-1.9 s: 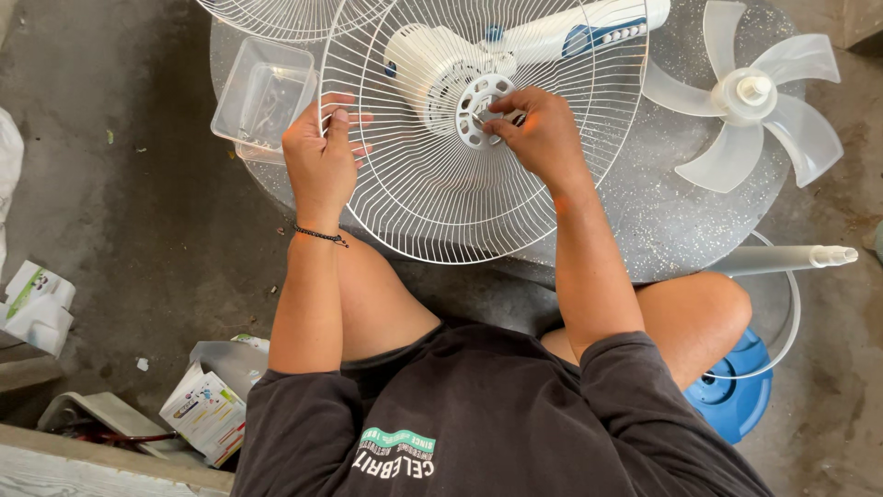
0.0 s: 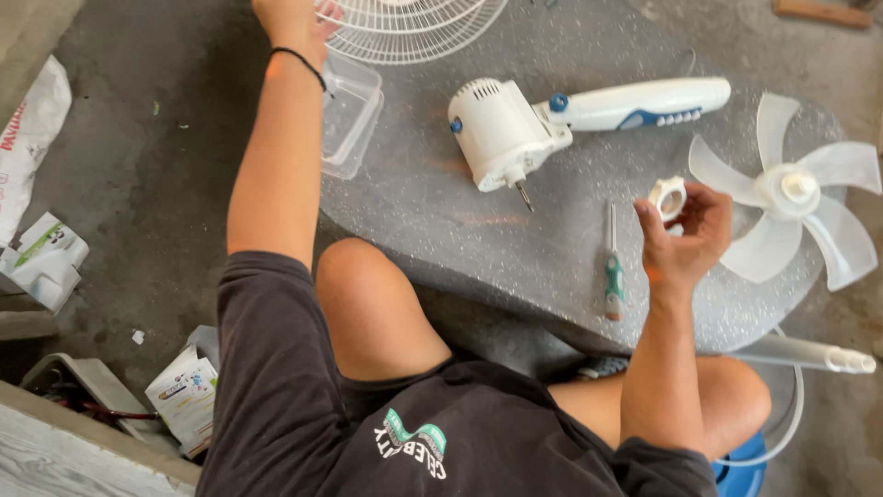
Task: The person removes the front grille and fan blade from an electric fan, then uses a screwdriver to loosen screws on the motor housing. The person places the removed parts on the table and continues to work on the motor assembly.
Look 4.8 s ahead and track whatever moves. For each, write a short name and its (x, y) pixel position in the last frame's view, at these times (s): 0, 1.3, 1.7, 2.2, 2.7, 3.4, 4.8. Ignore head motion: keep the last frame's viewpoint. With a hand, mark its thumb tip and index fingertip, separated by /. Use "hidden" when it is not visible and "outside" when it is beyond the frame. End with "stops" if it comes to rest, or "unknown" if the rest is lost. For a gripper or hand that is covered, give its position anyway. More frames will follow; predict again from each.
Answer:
white plastic lock nut: (668, 199) (507, 159) (327, 113) (340, 128) stops
right hand: (639, 202)/(687, 193) (466, 181)/(500, 139) (321, 139)/(325, 95) (524, 143)/(529, 134) (646, 239)/(653, 233) (671, 255)/(692, 238) (523, 172)/(529, 139)

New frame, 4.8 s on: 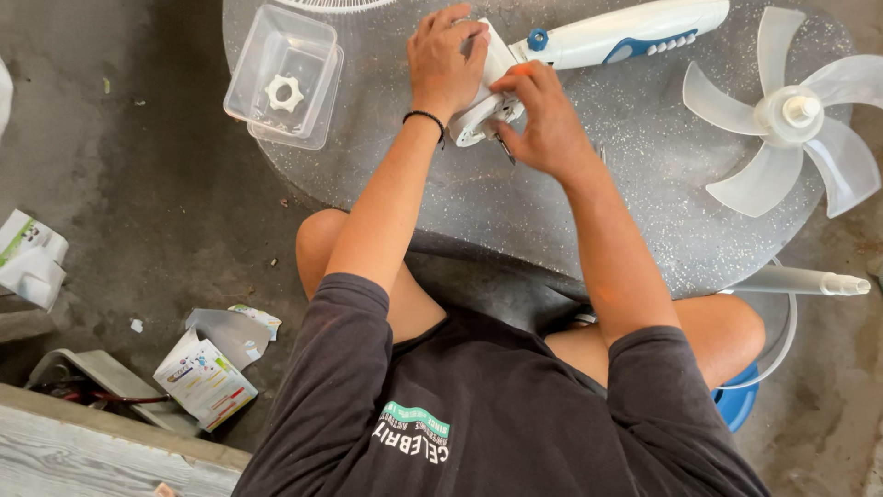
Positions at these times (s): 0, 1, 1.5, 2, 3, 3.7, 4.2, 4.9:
translucent five-blade fan propeller: (792, 115) (792, 115) (792, 115) (792, 115) (784, 108) (804, 73) outside outside
white fan motor assembly with control column: (499, 75) (515, 99) stops
green-handled screwdriver: hidden (619, 198) (543, 239) (511, 235) (463, 230) (426, 197) (443, 206) (436, 211)
left hand: (483, 36)/(483, 30) (503, 79)/(496, 62) (520, 187)/(544, 189) (480, 172)/(501, 174) (461, 166)/(481, 172) (416, 128)/(438, 132) (417, 138)/(438, 136) (412, 147)/(434, 143)
right hand: (495, 126)/(497, 87) (608, 217)/(622, 199) (565, 257)/(532, 241) (519, 266)/(503, 236) (768, 151)/(817, 79) (784, 119)/(800, 43) outside outside

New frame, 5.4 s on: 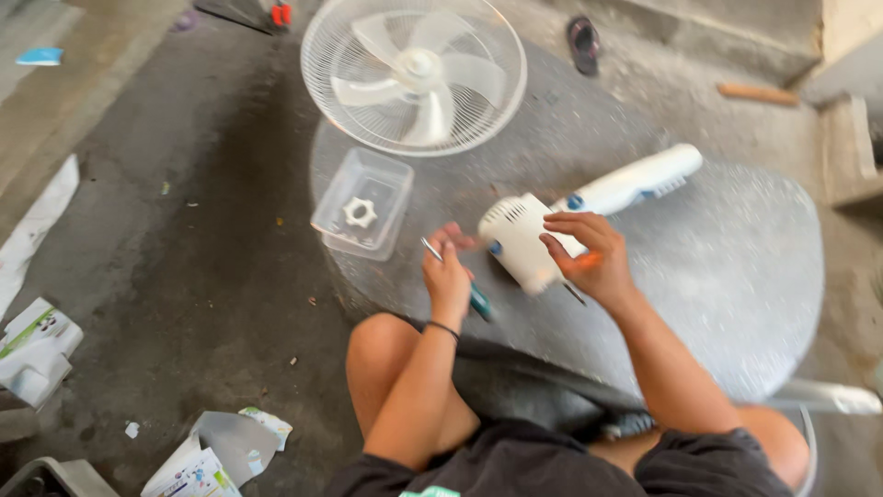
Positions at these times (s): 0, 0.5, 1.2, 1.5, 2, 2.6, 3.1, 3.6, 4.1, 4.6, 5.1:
white fan motor assembly with control column: (548, 232) (548, 232) (628, 305) (654, 315) (627, 302) (657, 313) stops
green-handled screwdriver: (468, 290) (459, 287) (512, 360) (515, 363) (522, 370) (610, 362) (595, 368) (697, 381) (603, 378) (619, 350) (623, 370)
left hand: (450, 244)/(455, 227) (462, 246)/(475, 224) (559, 331)/(551, 319) (610, 346)/(589, 282) (602, 351)/(564, 294) (615, 270)/(647, 291) (603, 375)/(595, 347) (697, 406)/(666, 379) (619, 391)/(604, 360) (619, 370)/(626, 337) (614, 389)/(619, 358)
right hand: (547, 241)/(552, 227) (583, 323)/(595, 305) (659, 343)/(654, 320) (678, 367)/(701, 341) (653, 337)/(650, 312) (638, 385)/(626, 363) (639, 403)/(617, 370) (764, 369)/(744, 366) outside (659, 372)/(657, 355) (652, 387)/(643, 368)

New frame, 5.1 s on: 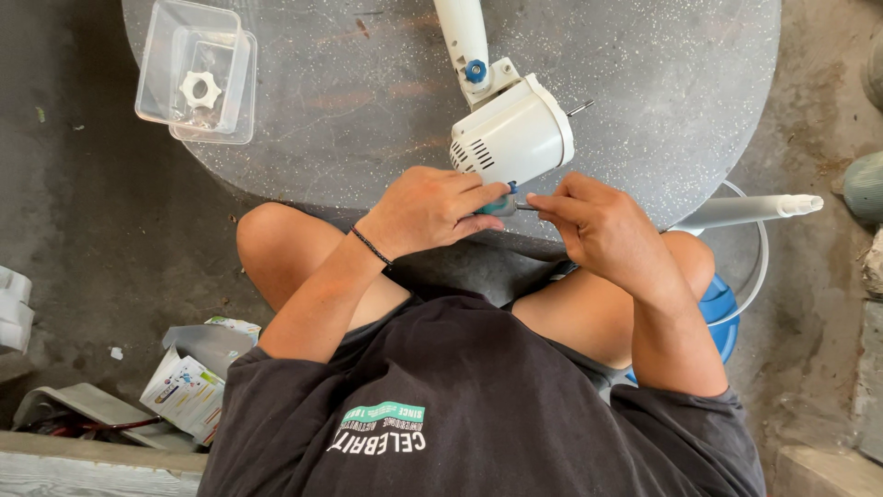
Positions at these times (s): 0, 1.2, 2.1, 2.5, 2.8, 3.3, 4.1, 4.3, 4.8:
white fan motor assembly with control column: (504, 119) (504, 119) (540, 129) (582, 136) (590, 137) (606, 122) (615, 130) stops
green-handled screwdriver: (508, 206) (563, 191) (610, 231) (645, 200) (656, 198) (684, 163) (688, 141) stops
left hand: (500, 229)/(502, 194) (552, 210)/(557, 196) (546, 207)/(541, 107) (609, 190)/(603, 96) (546, 191)/(576, 79) (600, 185)/(569, 82) (625, 115)/(607, 87) (628, 118)/(606, 91) (629, 95)/(620, 88)
right hand: (542, 217)/(527, 199) (581, 205)/(575, 172) (605, 257)/(624, 223) (635, 233)/(658, 196) (644, 230)/(672, 192) (674, 197)/(696, 162) (687, 172)/(693, 134) (674, 175)/(683, 134) (684, 167)/(690, 131)

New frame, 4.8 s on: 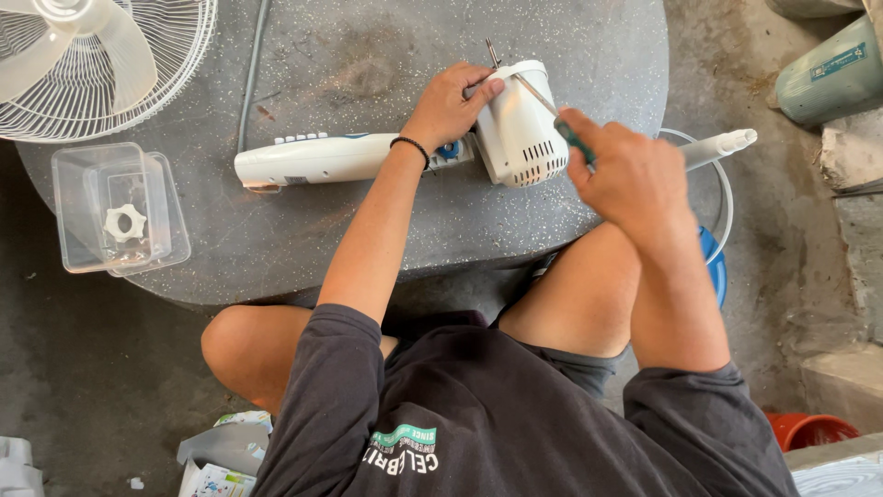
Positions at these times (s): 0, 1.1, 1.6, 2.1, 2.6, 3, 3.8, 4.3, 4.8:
white fan motor assembly with control column: (499, 128) (496, 117) (454, 161) (448, 158) (450, 159) (449, 154) (466, 148) (465, 145) (452, 149)
green-handled screwdriver: (563, 124) (542, 89) stops
left hand: (503, 85)/(496, 76) (544, 170)/(466, 97) (522, 174)/(417, 123) (515, 175)/(414, 123) (521, 177)/(411, 124) (518, 176)/(414, 119) (536, 169)/(448, 86) (529, 169)/(450, 85) (528, 172)/(439, 83)
right hand: (573, 147)/(565, 110) (535, 87)/(537, 43) (473, 117)/(469, 98) (476, 119)/(473, 108) (444, 123)/(440, 106) (437, 109)/(450, 105) (513, 109)/(498, 89) (503, 111)/(491, 85) (482, 105)/(481, 95)

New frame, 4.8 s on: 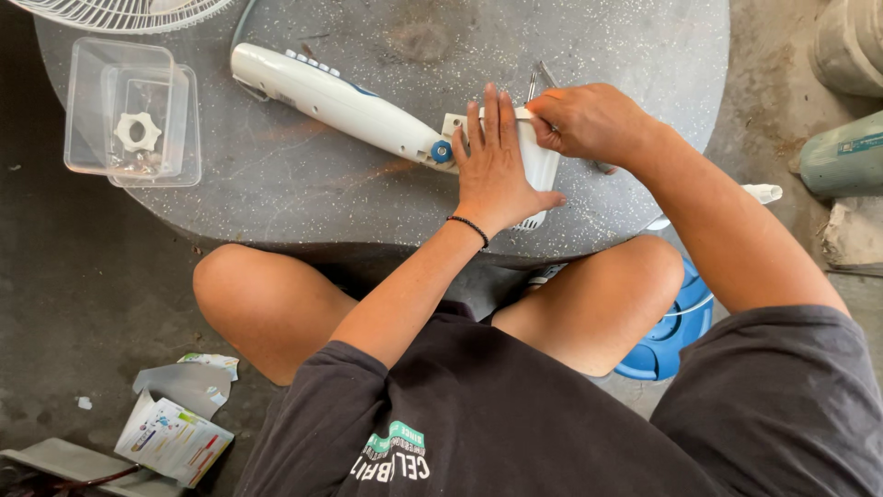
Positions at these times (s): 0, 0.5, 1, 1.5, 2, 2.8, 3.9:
left hand: (562, 203)/(499, 94) (550, 210)/(513, 97) (544, 219)/(515, 100) (551, 191)/(491, 119) (546, 199)/(501, 119) (556, 208)/(482, 127) (509, 218)/(482, 136)
right hand: (535, 127)/(537, 117) (571, 162)/(566, 132) (569, 163)/(567, 139) (567, 170)/(559, 145) (560, 166)/(564, 154) (559, 149)/(563, 122) (581, 150)/(568, 140)

